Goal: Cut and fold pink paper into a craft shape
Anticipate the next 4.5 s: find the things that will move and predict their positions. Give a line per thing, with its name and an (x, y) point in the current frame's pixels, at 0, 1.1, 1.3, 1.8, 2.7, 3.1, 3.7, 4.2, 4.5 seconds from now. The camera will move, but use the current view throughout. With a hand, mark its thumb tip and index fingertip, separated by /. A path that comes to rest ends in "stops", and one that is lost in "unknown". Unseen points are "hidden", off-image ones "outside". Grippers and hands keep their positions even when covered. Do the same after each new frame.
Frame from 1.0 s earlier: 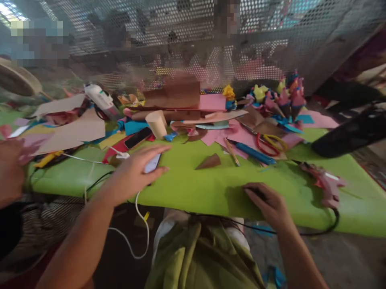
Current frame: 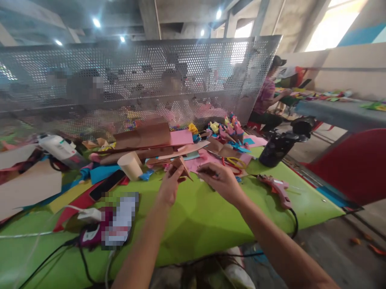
brown paper cone: (180, 167) (189, 169) (189, 169) (186, 171) (186, 171) (185, 171) (187, 165) (184, 169) (191, 171)
left hand: (185, 167)/(182, 166) (185, 174)/(178, 165) (186, 175)/(183, 174) (186, 175)/(184, 175) (184, 174)/(183, 172) (184, 174)/(183, 177) (189, 176)/(182, 166) (192, 175)/(192, 172) (196, 178)/(195, 179)

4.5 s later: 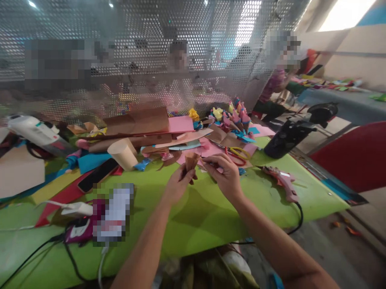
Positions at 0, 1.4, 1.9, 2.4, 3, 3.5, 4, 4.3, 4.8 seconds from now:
brown paper cone: (191, 162) (191, 164) (167, 160) (169, 161) (171, 158) (165, 164) stops
pink paper sheet: (180, 124) (180, 124) (180, 124) (178, 125) (178, 112) (194, 183) (194, 223) (199, 215) (192, 211)
left hand: (197, 170)/(196, 171) (198, 174)/(193, 165) (167, 166)/(162, 159) (167, 167)/(161, 155) (169, 168)/(163, 155) (187, 201)/(192, 178) (184, 253)/(197, 238) (179, 239)/(188, 236) (166, 230)/(162, 209)
right hand: (204, 163)/(201, 163) (206, 164)/(207, 155) (197, 151)/(199, 158) (188, 132)/(188, 132) (204, 97)/(203, 101) (216, 230)/(204, 231) (242, 273)/(227, 230) (239, 228)/(230, 209) (223, 208)/(220, 191)

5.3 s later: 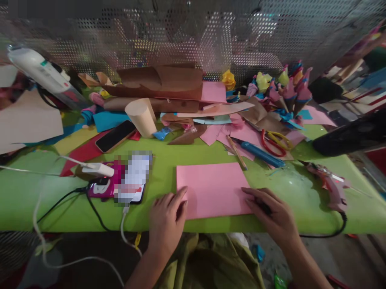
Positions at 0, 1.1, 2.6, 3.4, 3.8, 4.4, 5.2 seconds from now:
pink paper sheet: (213, 190) (210, 187) (210, 183) (210, 184) (210, 185) (211, 186) (214, 188)
left hand: (182, 201)/(187, 188) (182, 201)/(186, 189) (182, 203)/(186, 188) (182, 200)/(186, 188) (182, 200)/(186, 188) (190, 209)/(209, 199) (203, 229)/(205, 203)
right hand: (247, 200)/(241, 191) (247, 199)/(238, 190) (247, 195)/(239, 185) (247, 195)/(239, 183) (245, 194)/(238, 183) (246, 195)/(238, 184) (201, 247)/(197, 216)

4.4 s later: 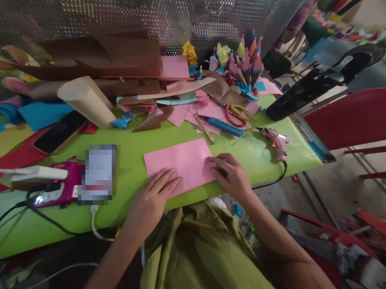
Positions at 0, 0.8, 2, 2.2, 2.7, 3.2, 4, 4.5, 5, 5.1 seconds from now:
pink paper sheet: (180, 166) (183, 165) (180, 168) (174, 166) (168, 166) (170, 165) stops
blue utility knife: (224, 126) (224, 126) (224, 126) (224, 126) (224, 126) (246, 145) (247, 176) (245, 178) (243, 181) (244, 182)
left hand: (165, 192)/(182, 179) (181, 206)/(180, 183) (187, 217)/(187, 190) (177, 209)/(181, 186) (184, 202)/(187, 178) (185, 178)/(189, 158) (189, 173)/(195, 154) unknown
right hand: (214, 168)/(207, 159) (179, 222)/(172, 196) (209, 196)/(203, 183) (221, 187)/(215, 174) (229, 134)/(224, 122) (249, 155)/(247, 143) (252, 182)/(246, 172) (251, 184)/(244, 175) (249, 186)/(241, 177) (248, 187)/(241, 177)

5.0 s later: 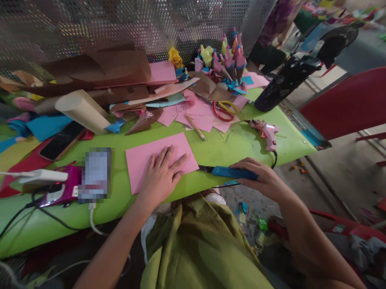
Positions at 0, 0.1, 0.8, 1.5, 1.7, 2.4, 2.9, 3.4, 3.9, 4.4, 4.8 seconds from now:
pink paper sheet: (162, 161) (162, 161) (163, 162) (167, 160) (168, 160) (171, 160) (172, 160) (173, 161) (173, 162) stops
blue utility knife: (230, 173) (231, 173) (222, 179) (221, 178) (222, 179) (212, 185) (213, 187) (203, 190) (194, 195) (188, 199) (183, 201)
left hand: (179, 171)/(187, 154) (179, 171)/(187, 154) (181, 171)/(187, 154) (182, 170)/(188, 154) (179, 172)/(186, 156) (184, 170)/(189, 154) (175, 173)/(179, 156) (174, 174)/(177, 156) (170, 175)/(172, 156) (165, 173)/(173, 157) (167, 173)/(172, 156)
right hand: (237, 178)/(230, 170) (236, 179)/(229, 170) (229, 185)/(221, 175) (228, 182)/(221, 173) (229, 184)/(222, 175) (221, 190)/(214, 180) (220, 191)/(213, 182) (211, 194)/(205, 184) (205, 200)/(197, 189) (198, 204)/(190, 193) (192, 204)/(184, 195)

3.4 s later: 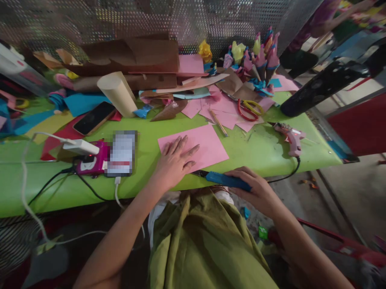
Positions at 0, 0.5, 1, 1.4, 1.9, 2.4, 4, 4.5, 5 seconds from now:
pink paper sheet: (193, 150) (194, 151) (195, 152) (195, 152) (190, 152) (191, 154) (179, 150) stops
blue utility knife: (226, 181) (217, 183) (211, 186) (206, 186) (227, 165) (238, 114) (249, 123) stops
left hand: (193, 162)/(197, 146) (189, 163)/(193, 146) (184, 160)/(193, 146) (186, 161)/(192, 146) (181, 153)/(186, 140) (177, 146)/(171, 132) (157, 146)/(155, 126) unknown
right hand: (231, 186)/(224, 176) (223, 191)/(217, 180) (216, 194)/(209, 182) (211, 193)/(204, 183) (234, 174)/(230, 162) (240, 119)/(240, 109) (247, 97)/(259, 83) (246, 103)/(251, 88) (184, 192)/(169, 178)

